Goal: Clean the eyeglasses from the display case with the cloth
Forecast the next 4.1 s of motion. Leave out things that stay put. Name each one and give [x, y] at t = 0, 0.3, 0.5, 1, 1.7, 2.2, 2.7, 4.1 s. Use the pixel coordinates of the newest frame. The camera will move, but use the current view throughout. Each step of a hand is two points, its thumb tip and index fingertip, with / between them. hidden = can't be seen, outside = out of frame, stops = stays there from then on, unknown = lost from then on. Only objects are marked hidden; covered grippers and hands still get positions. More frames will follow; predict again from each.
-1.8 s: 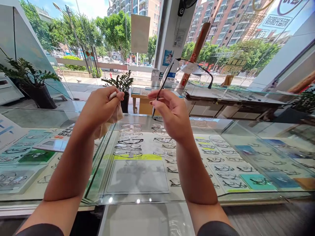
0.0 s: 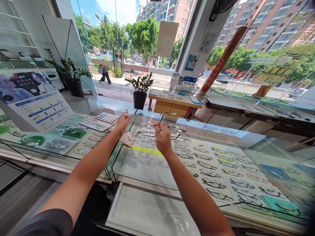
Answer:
black-framed eyeglasses: [166, 123] [168, 120] [165, 122] [155, 125] [155, 126] [162, 124] stops
small spray bottle: [127, 114] [132, 115] [138, 119] [137, 120] [143, 124] [134, 116] [125, 114] [128, 117]
left hand: [131, 116]/[128, 116] [137, 114]/[135, 114] [137, 106]/[139, 121] [136, 107]/[136, 125] [145, 115]/[143, 129] [134, 107]/[135, 117] [128, 117]/[126, 117] unknown

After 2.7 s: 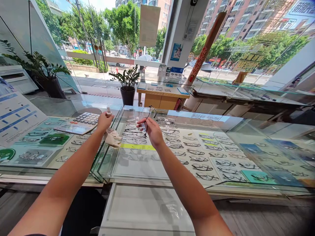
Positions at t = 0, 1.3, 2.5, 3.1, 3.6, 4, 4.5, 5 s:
beige cleaning cloth: [113, 138] [113, 138] [128, 136] [128, 136] [130, 135] [135, 136] [135, 138] [135, 139]
right hand: [145, 118]/[140, 123] [145, 119]/[142, 124] [140, 121]/[137, 126] [139, 123]/[136, 127] [145, 118]/[142, 121] [144, 119]/[139, 122] [142, 121]/[137, 123] [141, 120]/[134, 121]

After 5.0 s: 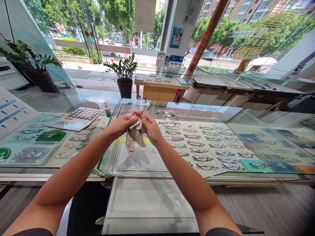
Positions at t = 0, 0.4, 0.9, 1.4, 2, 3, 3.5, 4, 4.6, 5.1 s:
left hand: [139, 117]/[138, 125] [140, 116]/[140, 125] [139, 116]/[139, 124] [139, 117]/[140, 124] [141, 117]/[141, 124] [141, 115]/[139, 122] [142, 118]/[140, 122] [144, 124]/[142, 122] [147, 127]/[142, 130] [147, 124]/[142, 125]

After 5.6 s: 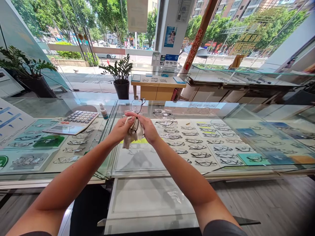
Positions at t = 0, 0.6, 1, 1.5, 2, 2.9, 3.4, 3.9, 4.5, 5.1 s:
black-framed eyeglasses: [137, 114] [138, 113] [137, 113] [138, 114] [137, 114] [136, 117] [134, 120] stops
beige cleaning cloth: [132, 131] [134, 131] [133, 131] [133, 131] [134, 130] [123, 122] [124, 123] stops
left hand: [137, 118]/[134, 127] [142, 128]/[139, 126] [140, 122]/[138, 118] [137, 119]/[137, 123] [141, 127]/[138, 124] [116, 100]/[126, 109] [120, 102]/[130, 112] [130, 114]/[131, 116] [132, 119]/[132, 118] [133, 121]/[131, 116]
right hand: [137, 114]/[127, 115] [139, 113]/[135, 117] [136, 114]/[131, 116] [137, 115]/[132, 116] [138, 113]/[137, 117] [137, 117]/[136, 122] [133, 121]/[133, 124] [134, 120]/[134, 124] [134, 120]/[135, 124] [132, 121]/[132, 125]

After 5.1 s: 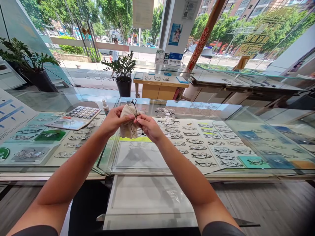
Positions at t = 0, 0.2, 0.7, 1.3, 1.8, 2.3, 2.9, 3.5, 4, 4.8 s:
beige cleaning cloth: [128, 121] [128, 121] [127, 121] [127, 121] [126, 121] [126, 120] [125, 122] [127, 121] [127, 123] [118, 122]
left hand: [136, 119]/[134, 114] [136, 119]/[134, 114] [137, 118]/[133, 113] [137, 117]/[132, 114] [136, 115]/[130, 115] [134, 112]/[129, 114] [131, 107]/[128, 112] [133, 115]/[133, 109] [134, 109]/[127, 116] [117, 96]/[117, 101]

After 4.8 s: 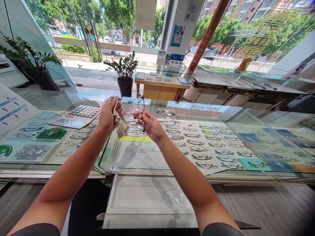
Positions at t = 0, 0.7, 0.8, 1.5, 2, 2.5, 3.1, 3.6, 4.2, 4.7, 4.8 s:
black-framed eyeglasses: [139, 113] [138, 116] [138, 116] [138, 116] [131, 102] [152, 28] [169, 46] [168, 45] [165, 45] stops
beige cleaning cloth: [120, 121] [121, 115] [121, 115] [120, 115] [106, 102] [103, 52] [118, 64] [125, 62] [127, 64] stops
left hand: [119, 95]/[119, 100] [124, 104]/[127, 102] [124, 106]/[127, 100] [136, 120]/[132, 102] [128, 100]/[110, 86] [144, 49]/[107, 16] [158, 69]/[130, 27] [163, 69]/[138, 24] [163, 66]/[137, 22] [160, 63]/[140, 26] [161, 63]/[140, 28]
right hand: [141, 114]/[141, 119] [139, 117]/[140, 122] [139, 117]/[140, 123] [141, 117]/[139, 121] [141, 115]/[146, 103] [172, 61]/[204, 4] [185, 72]/[209, 32] [183, 70]/[201, 34] [179, 71]/[197, 34] stops

